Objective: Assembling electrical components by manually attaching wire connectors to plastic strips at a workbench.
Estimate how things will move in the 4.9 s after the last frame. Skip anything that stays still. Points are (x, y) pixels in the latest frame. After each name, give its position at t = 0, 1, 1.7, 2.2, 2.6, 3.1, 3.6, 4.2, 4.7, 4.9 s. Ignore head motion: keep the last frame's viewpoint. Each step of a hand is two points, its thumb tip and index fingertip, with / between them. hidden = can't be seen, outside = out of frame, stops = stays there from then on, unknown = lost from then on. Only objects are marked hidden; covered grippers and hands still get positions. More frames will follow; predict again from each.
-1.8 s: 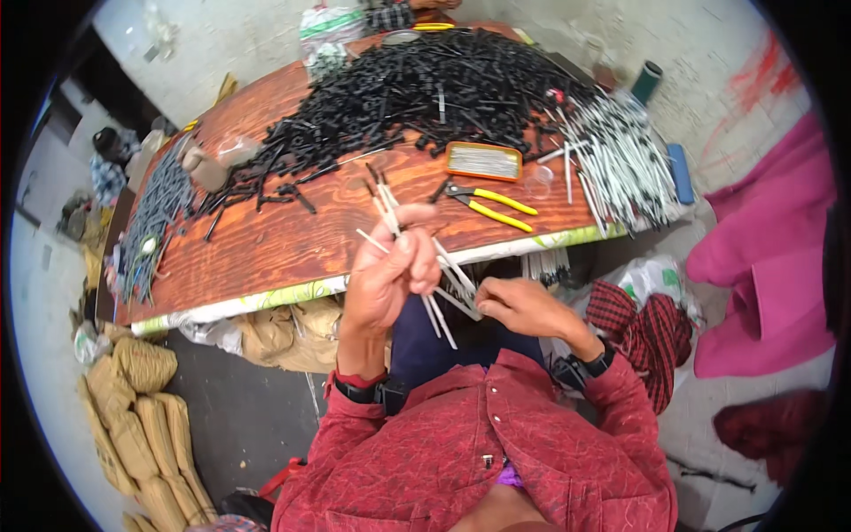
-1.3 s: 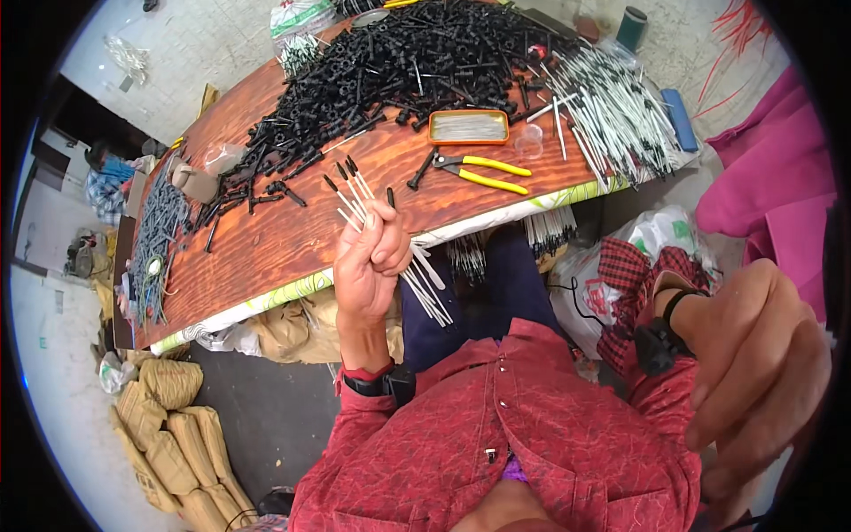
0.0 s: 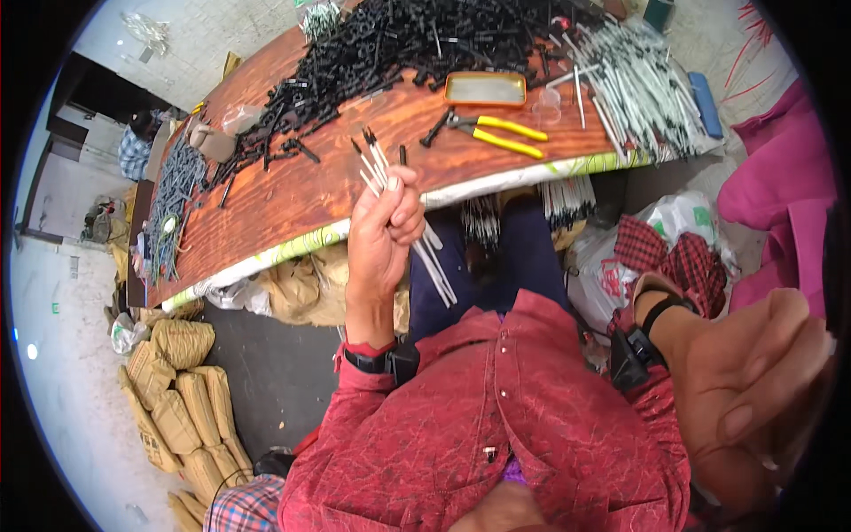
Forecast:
bundle of white plastic strips: (403, 217) (402, 219) (397, 210) (410, 226) (405, 237) (397, 221) (400, 229) (416, 217) stops
black-framed eyeglasses: hidden (390, 89) (398, 264) (415, 292) (436, 315) (475, 288) (448, 260) (505, 287) (466, 367) (469, 364)
left hand: (388, 178)/(409, 180) (375, 174)/(391, 168) (406, 263)/(410, 257) (433, 238)/(441, 235) (442, 251)/(452, 250) (463, 247)/(474, 248) (385, 194)/(400, 192) (412, 186)/(427, 187) (408, 172)/(423, 173) (408, 177)/(424, 178)
right hand: (643, 338)/(663, 332) (483, 41)/(518, 32) (412, 174)/(447, 167) (420, 211)/(429, 196) (423, 236)/(433, 217) (458, 269)/(467, 248) (497, 281)/(508, 260) (586, 259)/(602, 237) (598, 351)/(619, 313) (598, 343)/(620, 318)

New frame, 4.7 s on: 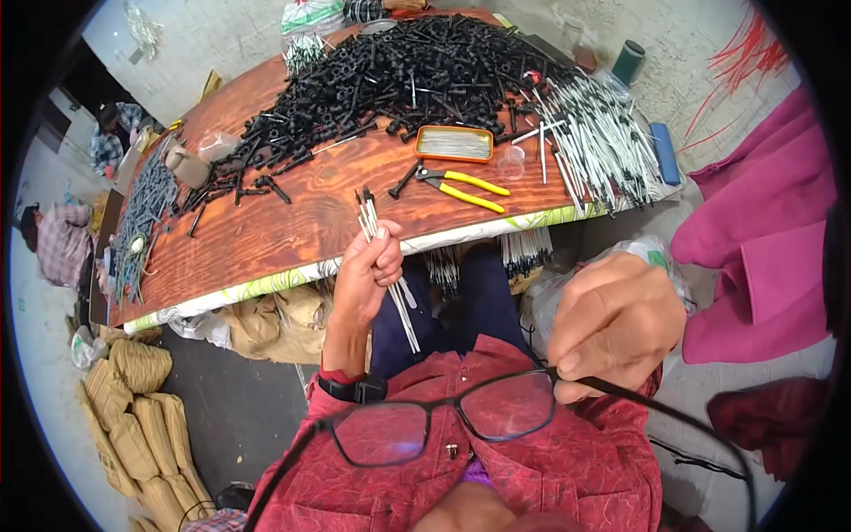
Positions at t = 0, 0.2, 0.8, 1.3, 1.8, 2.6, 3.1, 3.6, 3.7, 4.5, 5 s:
bundle of white plastic strips: (387, 269) (387, 273) (386, 281) (383, 283) (380, 285) (386, 288) (323, 291) (246, 353) (250, 356) (251, 379) (260, 314)
black-framed eyeglasses: (445, 416) (447, 414) (511, 369) (388, 393) (361, 419) (405, 406) (367, 349) (385, 345) (391, 345) (416, 414) hidden
right hand: (556, 399)/(573, 370) (556, 393)/(574, 374) (620, 407)/(632, 370) (474, 387)/(471, 345) (469, 394)/(479, 353) (488, 402)/(494, 353) (478, 332)/(489, 285) (517, 340)/(534, 292) (517, 346)/(530, 302) (558, 427)/(583, 378) (601, 488)/(609, 443)

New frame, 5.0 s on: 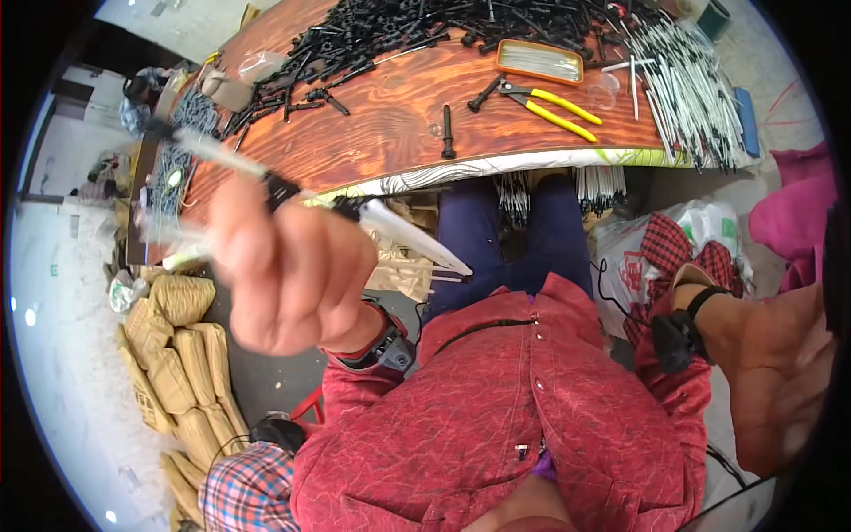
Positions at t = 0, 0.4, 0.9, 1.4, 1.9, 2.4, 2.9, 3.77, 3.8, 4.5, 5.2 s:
bundle of white plastic strips: (312, 226) (477, 190) (555, 190) (545, 179) (497, 172) (503, 141) (489, 141) (450, 116) (448, 116) (471, 122) (474, 128)
white strip with black connectors: hidden hidden hidden hidden (655, 74) (555, 102) (518, 131) (594, 110) (594, 109) (533, 110) (523, 129)
left hand: (220, 264)/(225, 259) (453, 149)/(494, 135) (544, 147)/(565, 153) (539, 138)/(558, 144) (484, 132)/(506, 134) (486, 93)/(507, 84) (461, 97)/(481, 81) (428, 80)/(463, 73) (417, 77)/(453, 68) (452, 76)/(472, 65) (436, 80)/(457, 72)
right hand: (710, 483)/(725, 431) (752, 437)/(737, 406) (661, 119)/(662, 117) (656, 110)/(663, 115) (673, 93)/(678, 96) (628, 142)/(629, 139) (576, 184)/(575, 196) (583, 200)/(579, 208) (587, 195)/(583, 203) (578, 179)/(584, 179) (559, 188)/(553, 198)

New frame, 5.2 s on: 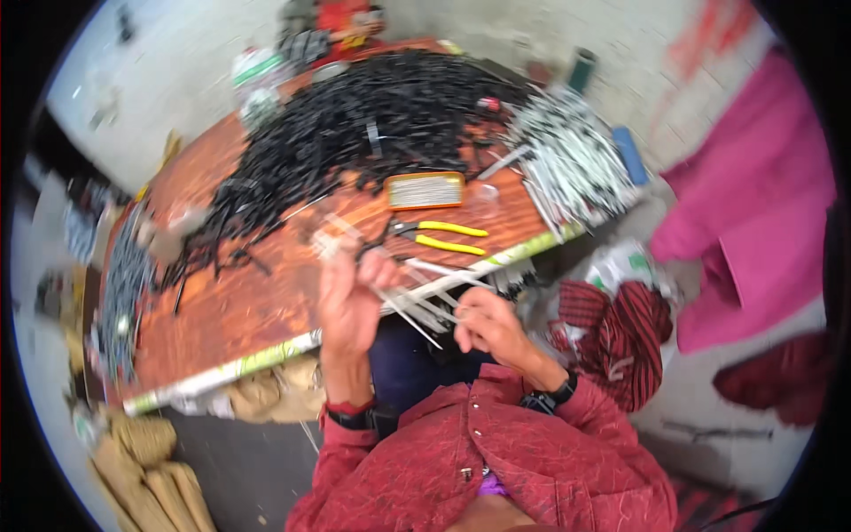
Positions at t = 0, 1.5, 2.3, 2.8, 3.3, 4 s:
bundle of white plastic strips: (376, 290) (389, 297) (398, 300) (399, 297) (396, 297) (398, 283)
white strip with black connectors: hidden hidden hidden hidden (584, 133) (447, 234)
left hand: (338, 254)/(354, 242) (358, 262)/(364, 240) (364, 268)/(370, 246) (366, 265)/(374, 243) (362, 264)/(370, 246) (361, 234)/(376, 220)
right hand: (463, 309)/(460, 316) (608, 172)/(607, 181) (559, 195)/(573, 199) (576, 191)/(583, 194) (593, 152)/(591, 162) (527, 223)/(533, 229)

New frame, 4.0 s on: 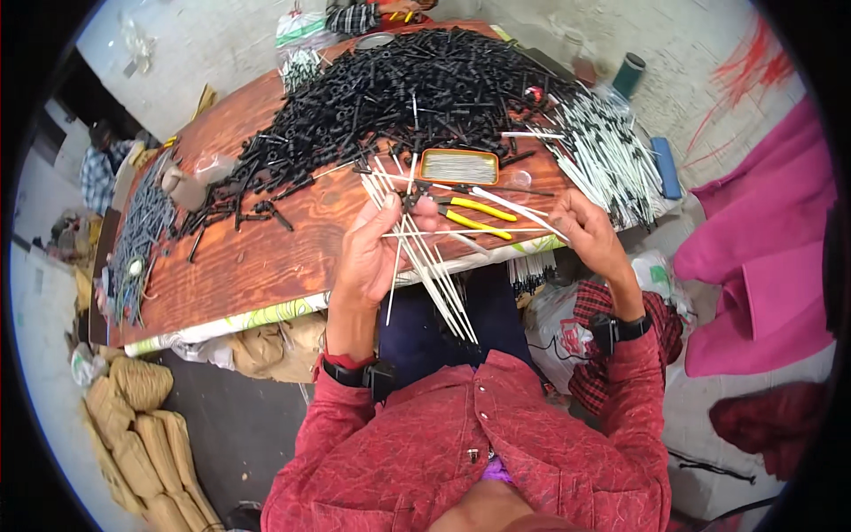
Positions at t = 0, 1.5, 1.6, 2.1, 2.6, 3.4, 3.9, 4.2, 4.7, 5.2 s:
bundle of white plastic strips: (418, 255) (422, 271) (429, 268) (420, 267) (424, 261) (414, 265) (405, 263) (414, 265) (406, 263) (385, 214)
white strip with black connectors: (472, 213) (443, 269) (447, 259) (438, 262) (439, 256) hidden hidden hidden hidden hidden
white strip with black connectors: hidden hidden hidden hidden hidden (603, 118) (604, 108) (596, 112) (620, 32) (425, 159)
left hand: (386, 202)/(403, 190) (392, 227)/(396, 202) (398, 228)/(406, 204) (392, 225)/(400, 205) (401, 223)/(408, 205) (406, 222)/(411, 212) (392, 226)/(396, 211) (395, 233)/(397, 213) (381, 222)/(387, 208) (364, 161)/(373, 163)
right hand: (553, 214)/(558, 220) (571, 211)/(578, 209) (590, 199)/(602, 197) (598, 193)/(595, 196) (617, 197)/(619, 194) (632, 155)/(634, 163) (632, 152)/(626, 152) (618, 149)/(609, 140) (629, 93)/(615, 78) (513, 192)/(501, 201)

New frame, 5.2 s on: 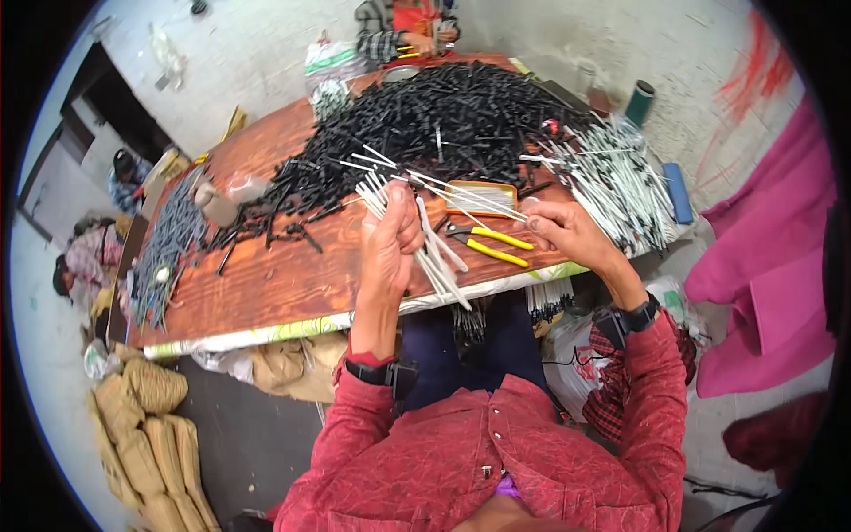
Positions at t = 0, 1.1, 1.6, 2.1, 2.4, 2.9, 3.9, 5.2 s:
bundle of white plastic strips: (412, 239) (391, 246) (401, 244) (418, 260) (420, 262) (425, 280) (427, 285) (423, 253)
white strip with black connectors: (449, 190) (439, 216) (440, 213) (451, 219) (454, 239) (452, 287) hidden hidden
white strip with black connectors: hidden hidden hidden hidden hidden hidden (597, 180) (459, 218)
left hand: (394, 191)/(403, 192) (377, 204)/(380, 191) (372, 201)/(379, 190) (390, 212)/(400, 194) (388, 211)/(398, 199) (388, 234)/(412, 234) (387, 236)/(403, 233) (396, 197)/(414, 183)
right hand: (529, 221)/(519, 230) (488, 265)/(489, 266) (484, 268)/(487, 268) (499, 275)/(506, 279) (503, 279)/(511, 276) (482, 321)/(482, 324) (617, 203)/(621, 203) (537, 270)/(532, 267)

